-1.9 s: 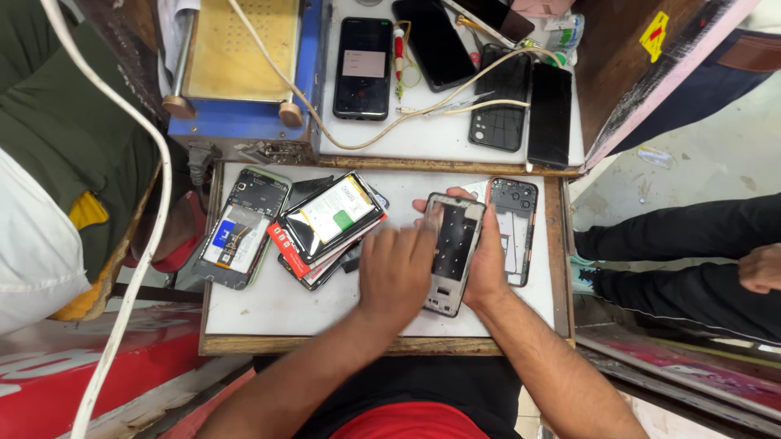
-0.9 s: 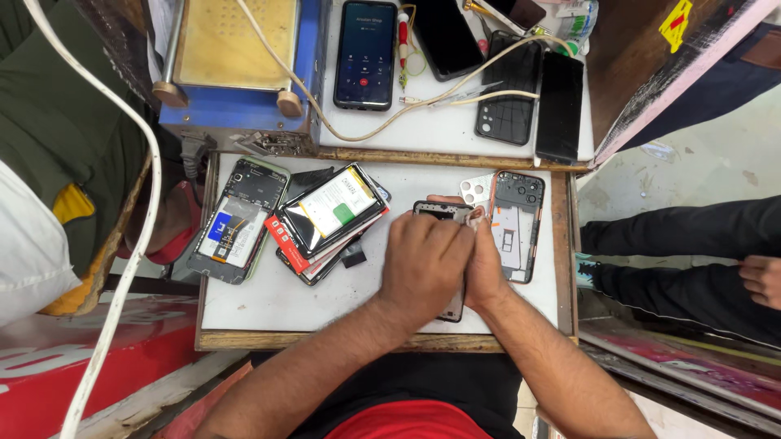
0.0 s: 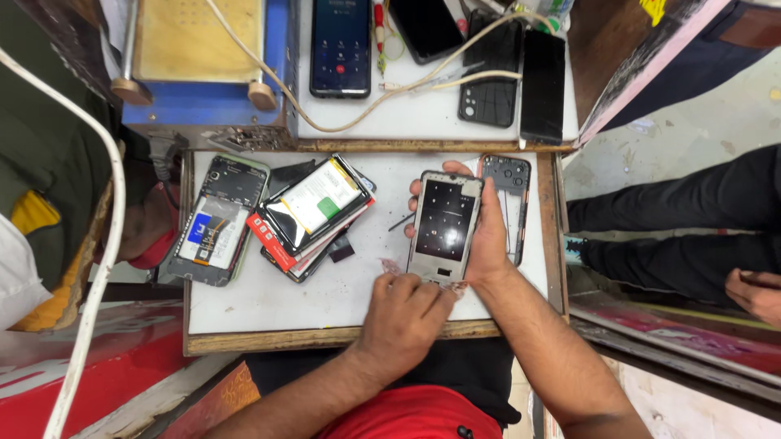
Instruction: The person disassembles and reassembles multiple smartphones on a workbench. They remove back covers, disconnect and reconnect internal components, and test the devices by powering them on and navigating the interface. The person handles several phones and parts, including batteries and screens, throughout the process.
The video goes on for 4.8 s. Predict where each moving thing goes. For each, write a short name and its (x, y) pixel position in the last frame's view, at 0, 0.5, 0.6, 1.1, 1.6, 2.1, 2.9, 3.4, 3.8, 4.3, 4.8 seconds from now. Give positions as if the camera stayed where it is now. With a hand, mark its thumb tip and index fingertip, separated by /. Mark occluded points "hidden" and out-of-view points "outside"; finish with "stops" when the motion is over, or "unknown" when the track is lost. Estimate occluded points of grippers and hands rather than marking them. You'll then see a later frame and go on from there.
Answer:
phone chassis with exposed circuit board: (443, 228) (446, 228) (454, 228) (452, 226) (447, 229) (458, 223) (439, 227) (443, 240) (443, 245) (442, 247) (454, 231)
small pink cleaning rag: (454, 288) (468, 287) (454, 264) (447, 222) (373, 167) (430, 129) (550, 48) (479, 108) (479, 108) (500, 64) outside
left hand: (441, 309)/(453, 288) (448, 305)/(462, 283) (436, 286)/(451, 266) (444, 231)/(440, 215) (399, 145)/(395, 135) (442, 205)/(449, 187) (528, 130)/(572, 86) (383, 212)/(387, 188) (434, 179)/(471, 163) (483, 98)/(492, 68) (470, 100)/(482, 45)
right hand: (491, 175)/(446, 168) (494, 174)/(449, 166) (506, 177)/(460, 164) (499, 170)/(454, 164) (490, 170)/(448, 166) (508, 175)/(449, 157) (472, 171)/(428, 171) (485, 175)/(429, 168) (479, 179)/(427, 179) (469, 183)/(403, 193) (493, 170)/(439, 166)

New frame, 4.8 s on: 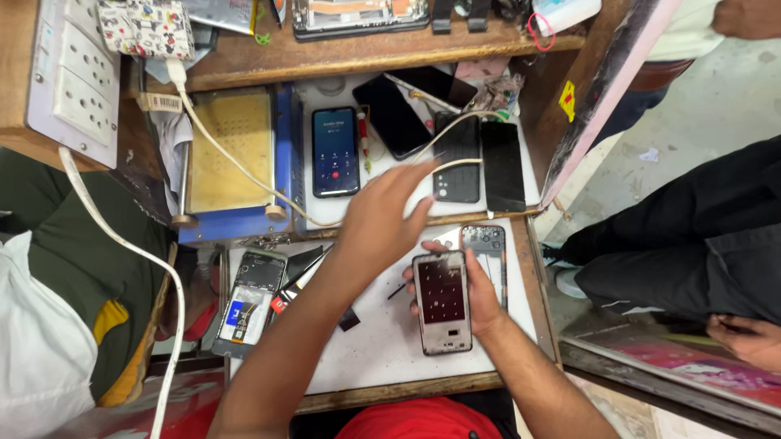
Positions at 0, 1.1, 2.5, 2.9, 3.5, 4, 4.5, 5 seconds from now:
phone chassis with exposed circuit board: (443, 302) (408, 273) (406, 259) (391, 264) (396, 264) stops
left hand: (431, 201)/(432, 162) (430, 332)/(393, 281) (393, 333)/(383, 298) (389, 325)/(388, 301) (396, 328)/(389, 303) stops
right hand: (471, 245)/(423, 246) (428, 275)/(412, 252) (425, 281)/(411, 254) (401, 306)/(401, 287) (405, 298)/(403, 297) (417, 294)/(424, 295) (403, 300)/(405, 295) (405, 298)/(406, 294)

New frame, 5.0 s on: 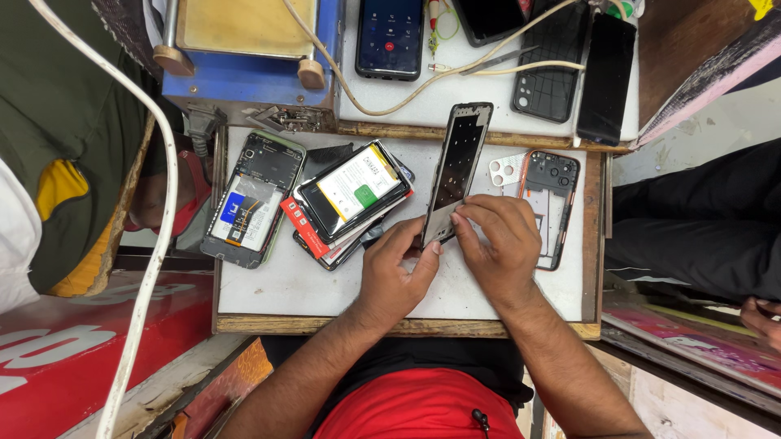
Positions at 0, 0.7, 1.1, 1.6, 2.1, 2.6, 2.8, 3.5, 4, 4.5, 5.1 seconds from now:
phone chassis with exposed circuit board: (455, 174) (464, 180) (507, 205) (504, 209) (486, 214) (500, 206) (493, 216) (484, 224) (473, 224) stops
left hand: (437, 246)/(431, 217) (441, 252)/(436, 224) (462, 280)/(464, 250) (481, 292)/(477, 258) (445, 242)/(439, 226) (365, 237)/(346, 180) (411, 250)/(391, 202) (445, 236)/(437, 219) (450, 210)/(450, 196) stops
right hand: (454, 213)/(462, 209) (501, 206)/(512, 161) (560, 187)/(489, 157) (544, 194)/(485, 164) (497, 240)/(472, 172) (510, 227)/(490, 160) (513, 237)/(476, 175) (503, 246)/(460, 193) (488, 252)/(464, 201) (489, 253)/(463, 196) (496, 255)/(471, 201)

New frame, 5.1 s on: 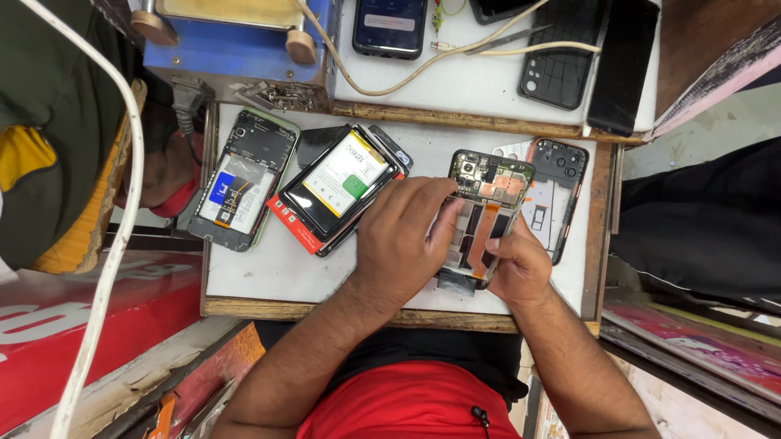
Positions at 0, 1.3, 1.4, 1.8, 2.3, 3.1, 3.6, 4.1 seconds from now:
phone chassis with exposed circuit board: (482, 218) (451, 232) (451, 232) (446, 232) (445, 232) (456, 233) (452, 231) (455, 226)
stack of battery, parts and red box: (340, 188) (340, 188) (340, 188) (340, 188) (340, 188) (346, 176) (334, 168) (344, 161)
left hand: (456, 204)/(448, 184) (448, 81)/(446, 62) (458, 46)/(454, 28) (442, 15)/(435, 12) outside (359, 221)/(343, 148) (386, 172)/(357, 105) outside
right hand: (500, 249)/(477, 190) (433, 224)/(439, 180) (432, 223)/(438, 181) (428, 225)/(434, 184) (430, 226)/(432, 188) (436, 225)/(441, 187) (437, 220)/(436, 188) (441, 212)/(440, 188)

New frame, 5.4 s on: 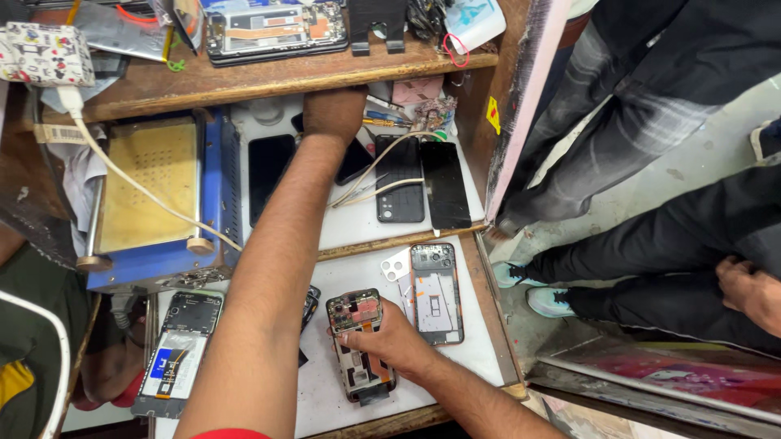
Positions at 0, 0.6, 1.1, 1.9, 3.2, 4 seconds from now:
left hand: (357, 88)/(355, 79) (356, 166)/(345, 154) outside/(109, 432) (211, 383)/(204, 369) (245, 366)/(243, 351) (325, 385)/(313, 344)
right hand: (342, 338)/(339, 322) (342, 344)/(349, 332) (335, 356)/(331, 333) (335, 349)/(331, 332) (334, 341)/(332, 315) (343, 345)/(335, 325)

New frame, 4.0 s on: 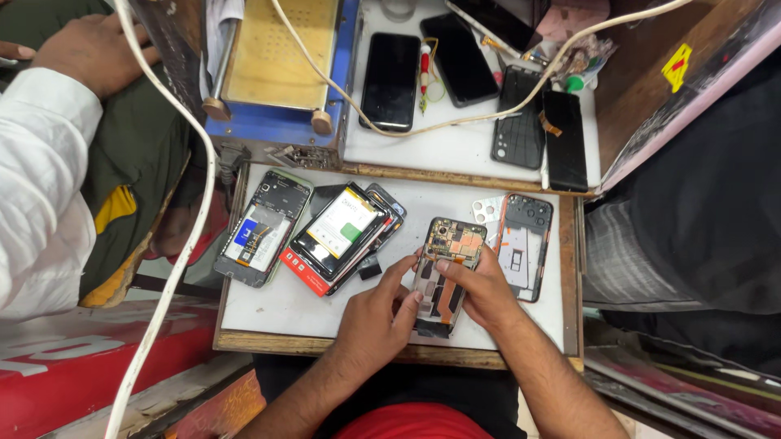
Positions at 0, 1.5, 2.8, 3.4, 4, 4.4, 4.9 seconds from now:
phone chassis with exposed circuit board: (445, 274) (419, 269) (422, 268) (420, 270) (426, 270) stops
left hand: (417, 296)/(413, 255) (385, 282)/(384, 258) (389, 279)/(388, 255) (388, 282)/(386, 258) (389, 286)/(392, 263) (395, 287)/(395, 264) (398, 291)/(398, 271)
right hand: (441, 266)/(433, 246) (441, 281)/(445, 212) (450, 278)/(451, 210) (448, 281)/(449, 213) (448, 283)/(452, 215) (449, 281)/(451, 216) (480, 240)/(472, 219)

